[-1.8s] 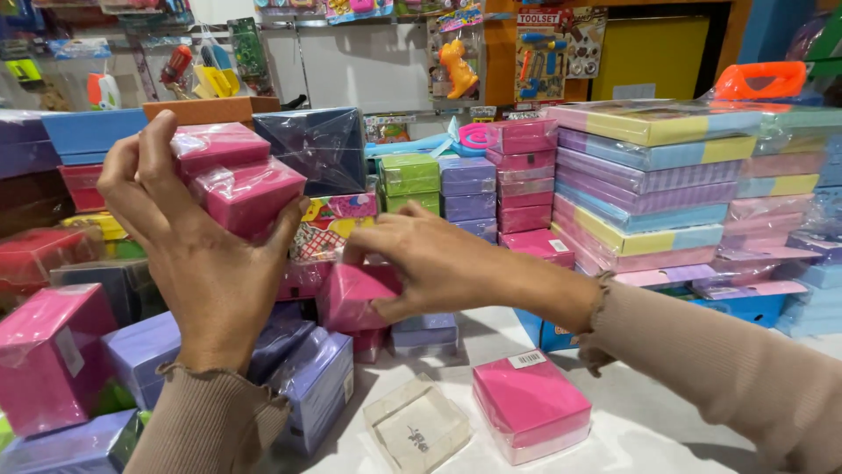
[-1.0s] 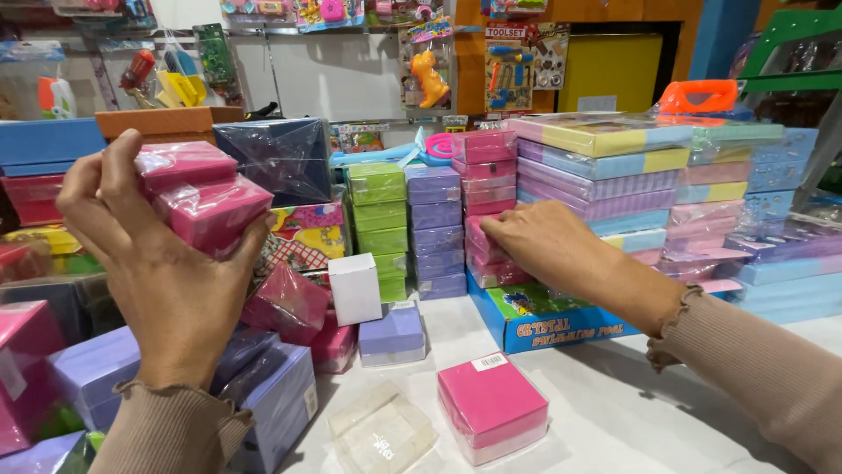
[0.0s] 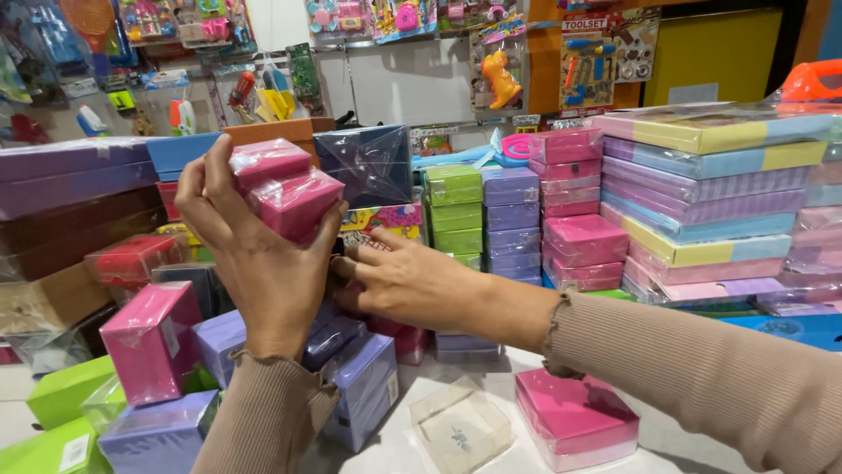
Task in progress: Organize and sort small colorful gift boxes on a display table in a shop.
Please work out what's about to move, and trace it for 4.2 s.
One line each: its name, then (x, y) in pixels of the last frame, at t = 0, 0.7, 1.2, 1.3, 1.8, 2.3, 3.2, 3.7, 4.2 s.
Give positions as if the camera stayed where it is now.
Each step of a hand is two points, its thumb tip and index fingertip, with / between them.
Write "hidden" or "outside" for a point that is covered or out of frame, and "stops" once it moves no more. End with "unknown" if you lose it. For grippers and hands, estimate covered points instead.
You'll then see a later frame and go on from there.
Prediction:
pink wrapped gift box: (362, 292) (435, 249) (558, 216) stops
pink wrapped gift box: (151, 340) (151, 340) (151, 340) (151, 340) (151, 340) (92, 366) (121, 324) (527, 148) (570, 181)
pink wrapped gift box: (268, 161) (273, 168) (274, 170) (275, 168) (287, 170) (288, 168) (311, 175) (324, 179) (319, 181)
pink wrapped gift box: (299, 203) (300, 208) (302, 209) (302, 210) (314, 209) (315, 210) (320, 157) (351, 222) (349, 224)
left hand: (335, 207)/(220, 147) (341, 216)/(231, 157) (336, 216)/(238, 159) (337, 216)/(238, 159) (344, 215)/(240, 145) (354, 214)/(242, 143) (347, 203)/(288, 143) (376, 239)/(293, 151) (383, 237)/(288, 156)
right hand: (372, 302)/(338, 293) (491, 267)/(478, 222) (612, 212)/(612, 193) (592, 221)/(569, 195) (543, 245)/(513, 220) (109, 351)/(54, 341) (125, 294)/(123, 256) (557, 197)/(552, 134) (619, 192)/(596, 165)

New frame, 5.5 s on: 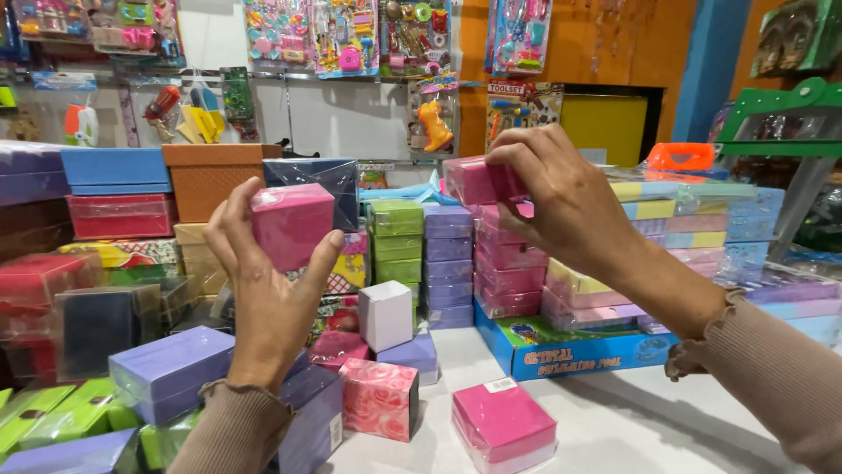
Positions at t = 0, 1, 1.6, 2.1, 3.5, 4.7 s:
pink wrapped gift box: (484, 179) (509, 185) stops
pink wrapped gift box: (292, 224) (338, 218) (425, 195) (441, 286) (450, 327) (455, 319)
small white box: (385, 315) (385, 315) (385, 315) (385, 315) (385, 315) (324, 316)
purple box with white base: (410, 357) (410, 357) (410, 357) (410, 357) (410, 357) (407, 188)
left hand: (343, 237)/(254, 181) (324, 246)/(282, 161) (357, 261)/(328, 185) (316, 241)/(287, 183) (319, 243)/(293, 188) (335, 310)/(334, 267)
right hand: (492, 212)/(490, 162) (424, 220)/(416, 171) (448, 224)/(432, 164) (453, 301)/(440, 255) (421, 309)/(405, 274) (425, 211)/(391, 166)

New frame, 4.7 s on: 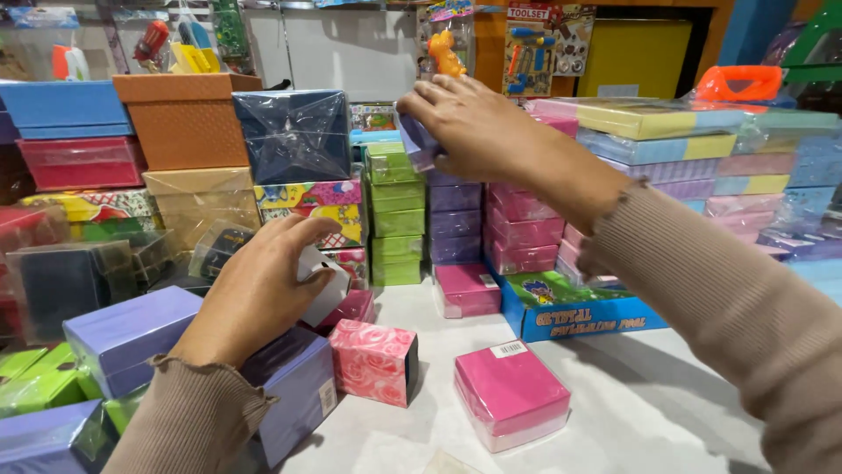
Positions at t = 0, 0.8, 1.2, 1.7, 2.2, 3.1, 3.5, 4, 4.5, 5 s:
pink box with barcode and pale base: (510, 394) (510, 394) (510, 394) (459, 265) (451, 275) (469, 257) stops
small white box: (322, 283) (326, 283) (329, 282) (329, 280) (332, 282) (335, 259) (332, 262) (318, 230) (305, 206) (297, 197)
purple box with white base: (418, 140) (451, 139) (460, 139) stops
purple wrapped box with barcode: (295, 392) (295, 392) (295, 392) (295, 392) (295, 392) (310, 391) (305, 395) (414, 187) (386, 274) (383, 282)
left hand: (335, 277)/(334, 229) (336, 278)/(333, 228) (342, 276)/(338, 227) (343, 275)/(340, 229) (345, 274)/(341, 232) (327, 260)/(332, 215) (317, 265)/(326, 229) (315, 253)/(313, 206) (311, 225)/(295, 158) (302, 217)/(279, 137)
right hand: (438, 167)/(400, 112) (469, 139)/(454, 126) (530, 416)/(471, 335) (469, 294)/(435, 243) (455, 270)/(420, 244) (342, 381)/(317, 338) (349, 393)/(331, 345) (410, 191)/(415, 143) (394, 293)/(377, 257) (399, 298)/(377, 271)

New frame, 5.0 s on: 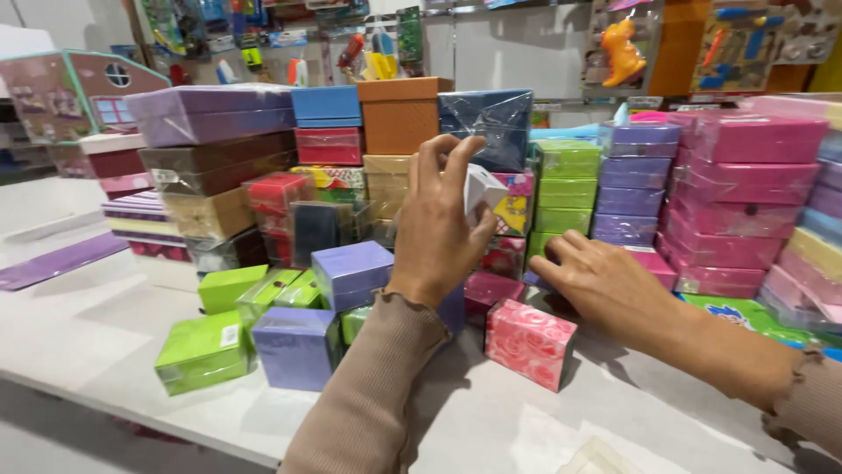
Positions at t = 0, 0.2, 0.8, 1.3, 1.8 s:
small white box: (482, 191) (469, 188) (301, 180) (128, 293) (125, 305)
purple wrapped box with barcode: (539, 278) (556, 285) (667, 391) (692, 395) hidden
left hand: (480, 209)/(474, 139) (474, 205)/(463, 133) (332, 210)/(292, 181) (109, 333)/(74, 299) (114, 313)/(72, 274)
right hand: (554, 297)/(535, 266) (555, 302)/(535, 264) (690, 424)/(679, 394) (666, 417)/(637, 352) (441, 358)/(421, 294)

